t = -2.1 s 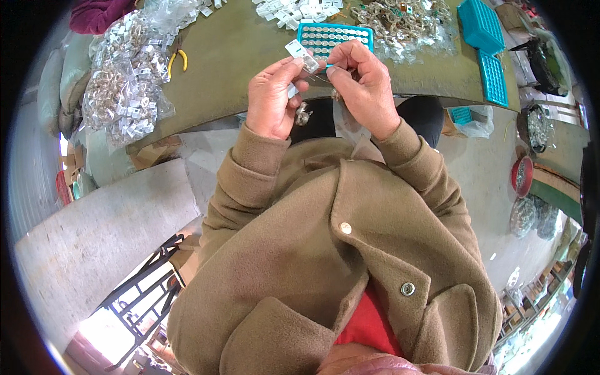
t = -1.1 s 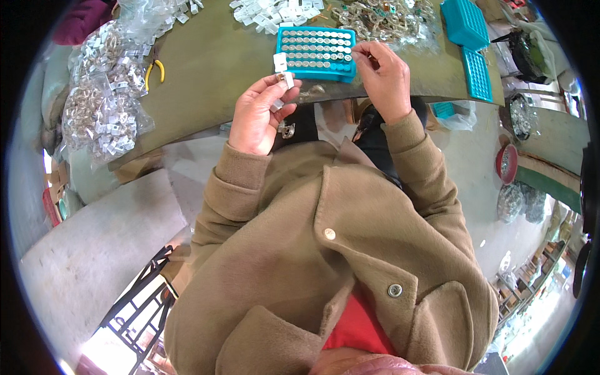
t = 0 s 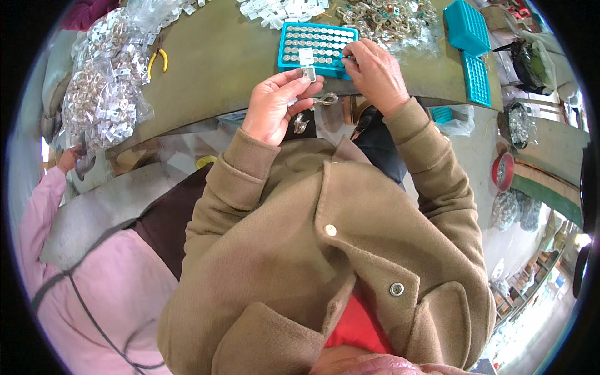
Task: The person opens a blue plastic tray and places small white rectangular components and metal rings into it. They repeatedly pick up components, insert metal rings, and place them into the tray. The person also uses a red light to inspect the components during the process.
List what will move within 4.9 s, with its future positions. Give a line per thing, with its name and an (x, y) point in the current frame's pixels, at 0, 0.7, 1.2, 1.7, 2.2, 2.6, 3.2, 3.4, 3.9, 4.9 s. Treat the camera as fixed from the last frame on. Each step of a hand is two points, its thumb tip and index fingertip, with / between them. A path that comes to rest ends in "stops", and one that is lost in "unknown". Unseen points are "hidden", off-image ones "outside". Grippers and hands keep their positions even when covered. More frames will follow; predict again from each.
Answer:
small white plastic battery case: (308, 71) (313, 77) (306, 77) (313, 75) (316, 77) (320, 76) (330, 90) (326, 87) (347, 109) (349, 102)
small white plastic battery case: hidden hidden (294, 106) hidden hidden hidden (310, 119) (315, 122) (328, 129) (330, 124)
clear ring-shaped LED ornament on wire: (299, 124) (297, 131) (299, 130) (305, 130) (307, 130) (308, 134) (330, 149) stops
clear ring-shaped LED ornament on wire: (326, 99) (323, 107) (321, 112) (326, 107) (329, 111) (330, 115) (343, 110) (332, 118) (338, 126) (348, 139)
left hand: (303, 78)/(310, 70) (310, 86)/(312, 76) (302, 79)/(309, 79) (310, 83)/(316, 78) (320, 89)/(317, 74) (316, 86)/(321, 76) (314, 85)/(324, 86) (311, 81)/(323, 86) (336, 100)/(345, 107) (340, 96)/(352, 103)
right hand: (346, 60)/(348, 53) (323, 87)/(322, 84) (335, 62)/(329, 58) (325, 75)/(322, 66) (328, 82)/(326, 76) (326, 73)/(327, 70) (333, 80)/(316, 76) (328, 99)/(317, 76) (349, 117)/(350, 89) (384, 93)/(384, 87)

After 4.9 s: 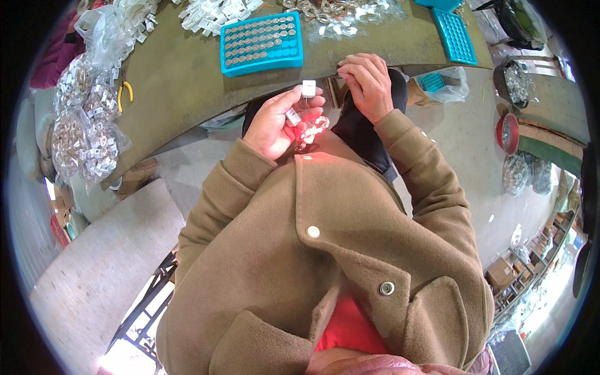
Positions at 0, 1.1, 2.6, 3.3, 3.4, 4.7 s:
small white plastic battery case: (308, 89) (293, 88) (268, 102) hidden hidden hidden
small white plastic battery case: (292, 117) hidden hidden (234, 91) (236, 90) (181, 90)
clear ring-shaped LED ornament on wire: (301, 142) (294, 144) (287, 132) (258, 118) (259, 119) hidden
clear ring-shaped LED ornament on wire: (315, 128) (292, 132) hidden (237, 106) (239, 107) hidden
clear ring-shaped LED ornament on wire: hidden hidden hidden (301, 54) (296, 65) (234, 81)
left hand: (295, 86)/(313, 90) (280, 84)/(299, 88) (279, 85)/(287, 102) (235, 49)/(255, 36) (241, 49)/(260, 37) (200, 77)/(199, 73)
right hand: (346, 71)/(344, 65) (309, 83)/(309, 80) outside (307, 4)/outside (301, 11)/(287, 7) (253, 41)/(257, 38)

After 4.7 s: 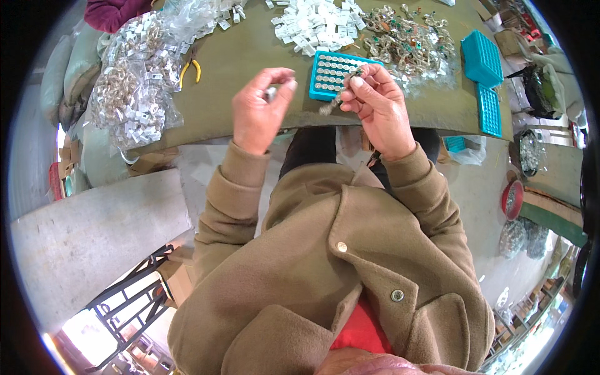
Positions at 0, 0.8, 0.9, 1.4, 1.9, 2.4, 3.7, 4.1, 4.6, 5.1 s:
small white plastic battery case: (271, 93) hidden hidden hidden (248, 87) stops
small white plastic battery case: hidden hidden hidden (310, 74) (328, 80) (325, 79) (305, 93) (315, 99) (319, 108) (319, 106)
clear ring-shaped LED ornament on wire: (330, 106) (359, 108) (362, 111) (368, 110) (349, 130) (339, 123) hidden (338, 121) (339, 132) (340, 132)
left hand: (290, 88)/(290, 84) (300, 51)/(305, 40) (300, 50)/(302, 41) (307, 76)/(306, 66) (319, 87)/(324, 79) (320, 92)/(318, 73) (296, 91)/(308, 87) (305, 96)/(317, 98) (319, 115)/(324, 111) (317, 112)/(325, 109)
right hand: (358, 79)/(362, 78) (363, 86)/(369, 84) (366, 88)/(372, 86) (358, 77)/(361, 76) (340, 94)/(339, 95) (333, 95)/(331, 93) (330, 110)/(333, 107) (354, 105)/(356, 101) (352, 91)/(351, 87) (354, 89)/(354, 85)

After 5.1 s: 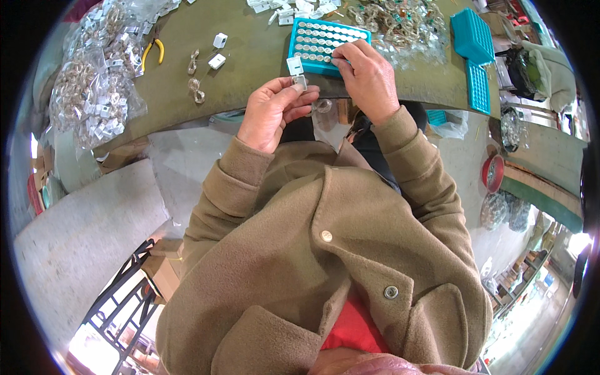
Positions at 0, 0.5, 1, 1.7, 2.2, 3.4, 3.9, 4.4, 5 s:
small white plastic battery case: (298, 78) (299, 77) (309, 78) (282, 71) (273, 68) (323, 77) (332, 78) (343, 76) (351, 92)
clear ring-shaped LED ornament on wire: (322, 106) (317, 109) (325, 112) (304, 98) (296, 94) (337, 108) hidden hidden (355, 121)
left hand: (296, 84)/(304, 81) (296, 84)/(304, 80) (308, 88)/(315, 81) (279, 74)/(289, 72) (271, 71)/(280, 68) (321, 86)/(327, 80) (333, 88)/(334, 74) (334, 83)/(344, 82) (337, 89)/(344, 91)
right hand: (338, 59)/(338, 54) (331, 62)/(328, 56) (319, 87)/(323, 81) (328, 53)/(319, 46) (325, 56)/(310, 47) (337, 77)/(335, 69) (345, 82)/(343, 77) (355, 72)/(351, 75) (359, 82)/(343, 79)

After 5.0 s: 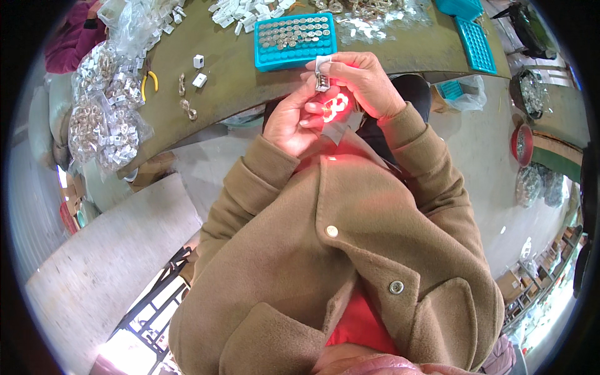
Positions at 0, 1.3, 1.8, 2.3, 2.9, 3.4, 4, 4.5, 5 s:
small white plastic battery case: (322, 79) (332, 94) (336, 85) (326, 84) (322, 82) (198, 65) stops
clear ring-shaped LED ornament on wire: (335, 107) (328, 131) (328, 127) (324, 127) hidden hidden (175, 87) stops
left hand: (308, 79)/(317, 80) (322, 88)/(342, 96) (323, 80)/(339, 86) (318, 82)/(330, 88) (323, 83)/(324, 83) (203, 73)/(190, 64) (216, 65)/(214, 48) (306, 59)/(316, 51) (323, 73)/(334, 67)
right hand: (324, 67)/(310, 68) (372, 81)/(369, 72) (352, 80)/(349, 76) (341, 83)/(339, 78) (336, 77)/(334, 73) outside outside outside outside

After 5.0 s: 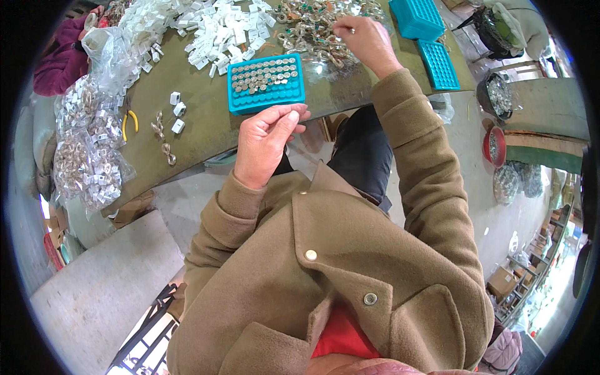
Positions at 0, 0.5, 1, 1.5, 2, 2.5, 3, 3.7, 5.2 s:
clear ring-shaped LED ornament on wire: hidden hidden (310, 94) (292, 134) (284, 126) (289, 135) (258, 123) (338, 91) hidden
left hand: (292, 115)/(303, 107) (291, 115)/(302, 108) (274, 88)/(285, 81) (275, 100)/(291, 104) (271, 104)/(269, 105) (288, 113)/(289, 112) (277, 112)/(275, 112) (200, 30)/(187, 16) (227, 20)/(221, 11)
right hand: (337, 29)/(338, 24) (339, 32)/(343, 28) (294, 77)/(298, 70) (294, 96)/(281, 89) (305, 92)/(299, 78) (296, 103)/(294, 82) (287, 105)/(285, 101) (342, 79)/(345, 77) (354, 79)/(357, 75)

